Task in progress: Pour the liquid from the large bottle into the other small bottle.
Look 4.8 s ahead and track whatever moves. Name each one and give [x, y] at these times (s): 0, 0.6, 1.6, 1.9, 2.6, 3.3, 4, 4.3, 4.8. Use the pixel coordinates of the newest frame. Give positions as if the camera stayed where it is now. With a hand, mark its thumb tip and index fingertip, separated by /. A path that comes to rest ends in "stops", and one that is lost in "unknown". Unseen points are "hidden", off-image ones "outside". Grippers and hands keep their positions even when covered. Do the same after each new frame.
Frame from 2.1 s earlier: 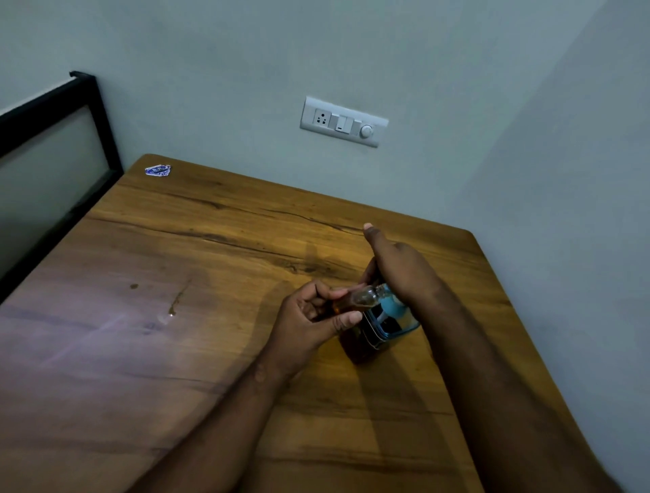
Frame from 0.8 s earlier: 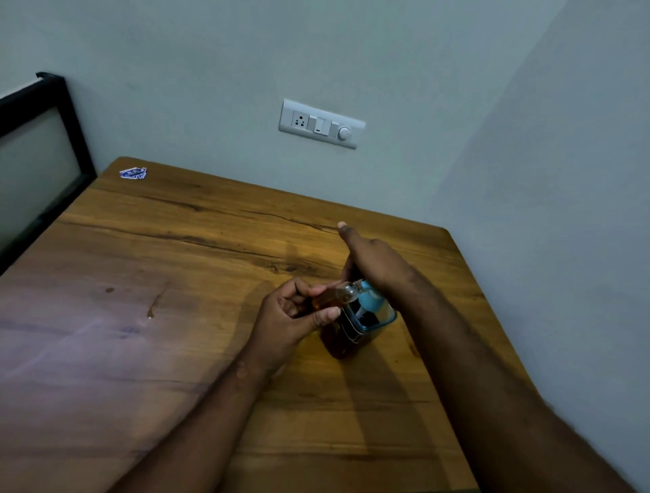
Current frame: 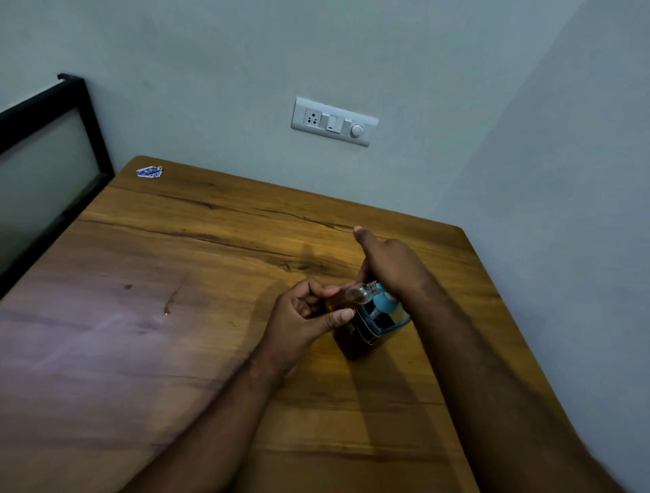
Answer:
small clear bottle: [349, 297] [350, 297] [351, 301] [353, 304] [354, 306] stops
left hand: [348, 315]/[334, 298] [349, 315]/[335, 298] [351, 318]/[336, 302] [354, 322]/[338, 307] [356, 324]/[338, 309] [356, 326]/[340, 309] [358, 327]/[337, 312] [355, 326]/[337, 312] [360, 327]/[338, 312]

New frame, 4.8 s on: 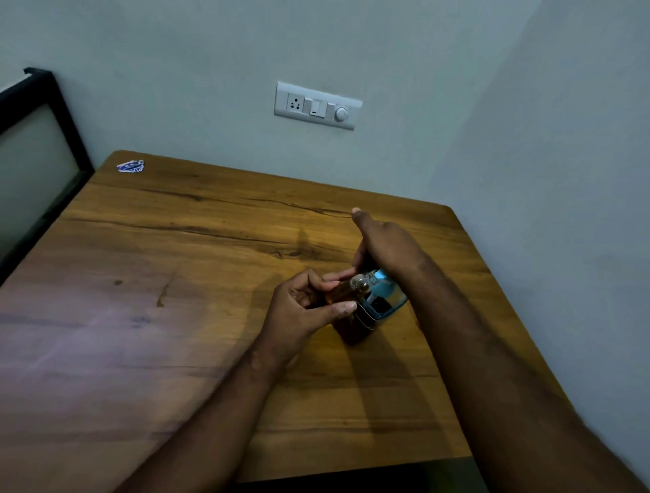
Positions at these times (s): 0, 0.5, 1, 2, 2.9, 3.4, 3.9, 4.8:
large pump bottle with blue top: [372, 305] [369, 306] [369, 305] [372, 306] [377, 303] [377, 306] [375, 306] [380, 292]
small clear bottle: [347, 290] [347, 290] [347, 290] [349, 291] [354, 294] [355, 297] [356, 295] [316, 273]
left hand: [353, 307]/[331, 293] [349, 307]/[328, 295] [349, 308]/[330, 293] [351, 310]/[330, 297] [356, 314]/[334, 304] [356, 313]/[334, 304] [357, 314]/[334, 304] [323, 291]/[319, 265]
right hand: [355, 205]/[351, 263] [354, 208]/[357, 255] [358, 210]/[363, 250] [362, 208]/[360, 254] [366, 202]/[361, 250] [366, 204]/[365, 245] [375, 197]/[359, 240] [361, 292]/[391, 258]

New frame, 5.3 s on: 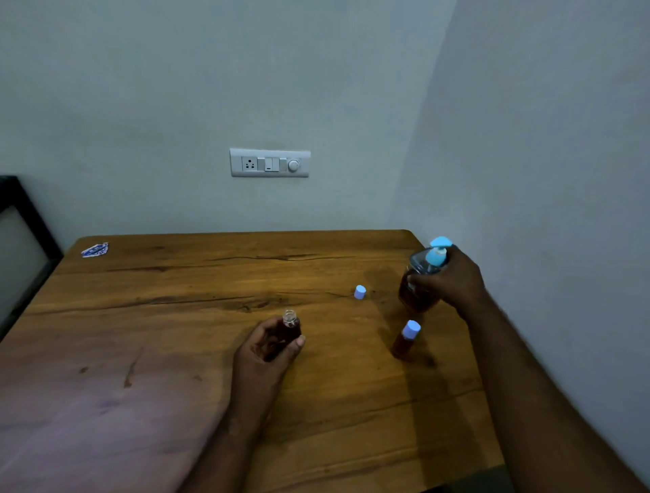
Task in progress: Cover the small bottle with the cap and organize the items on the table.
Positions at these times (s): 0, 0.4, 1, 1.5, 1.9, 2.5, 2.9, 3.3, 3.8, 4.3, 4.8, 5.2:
small clear bottle: [287, 329] [291, 331] [290, 331] [292, 331] [295, 334] [292, 349] [289, 351] [290, 349] [290, 349] [298, 342] [274, 328] [195, 287]
small clear bottle: [404, 342] [404, 342] [404, 342] [404, 342] [404, 342] [404, 342] [404, 342] [404, 342] [404, 342] [404, 342] [328, 324] [219, 282]
small pale blue cap: [360, 292] [360, 292] [339, 298] [321, 304] [304, 310] [303, 329] [301, 330] [302, 329] [303, 328] [305, 325] [277, 314] [195, 272]
left hand: [302, 345]/[290, 318] [306, 347]/[295, 319] [303, 346]/[292, 322] [305, 343]/[294, 319] [304, 347]/[297, 324] [302, 355]/[305, 341] [304, 348]/[308, 336] [304, 350]/[306, 340] [303, 349]/[306, 342] [307, 353]/[304, 329] [283, 340]/[276, 318] [203, 299]/[196, 279]
right hand: [407, 282]/[432, 255] [405, 292]/[433, 267] [346, 288]/[357, 266] [329, 294]/[328, 296] [309, 315]/[296, 311] [296, 329]/[300, 324] [295, 335]/[288, 308] [296, 330]/[289, 312] [297, 329]/[295, 318] [394, 352]/[420, 325] [319, 336]/[326, 319] [218, 297]/[223, 285]

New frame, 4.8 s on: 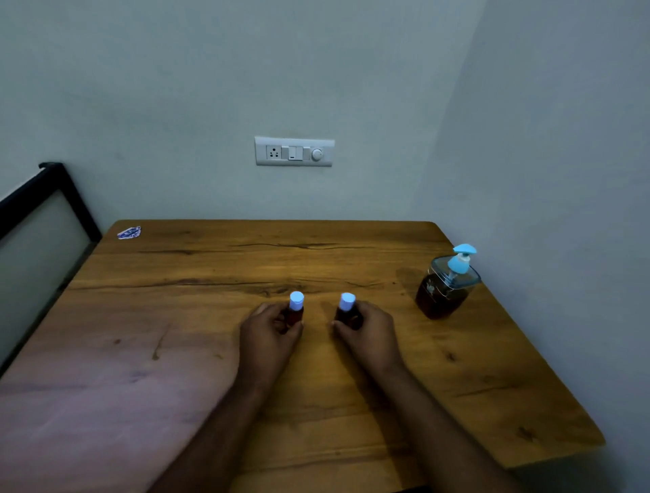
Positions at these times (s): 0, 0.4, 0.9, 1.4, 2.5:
large pump bottle with blue top: [447, 285] [447, 285] [447, 285] [447, 285] [276, 250]
small clear bottle: [292, 314] [219, 270] [212, 268] stops
small clear bottle: [344, 312] [241, 267] [233, 264] stops
small pale blue cap: [296, 300] [219, 256] [212, 253] stops
left hand: [300, 326]/[294, 304] [226, 282]/[220, 264] [221, 282]/[211, 260] [231, 287]/[215, 258] [217, 281]/[210, 252]
right hand: [336, 324]/[344, 308] [240, 281]/[245, 270] [252, 286]/[266, 264] [425, 311]/[476, 307] [253, 271]/[301, 251]

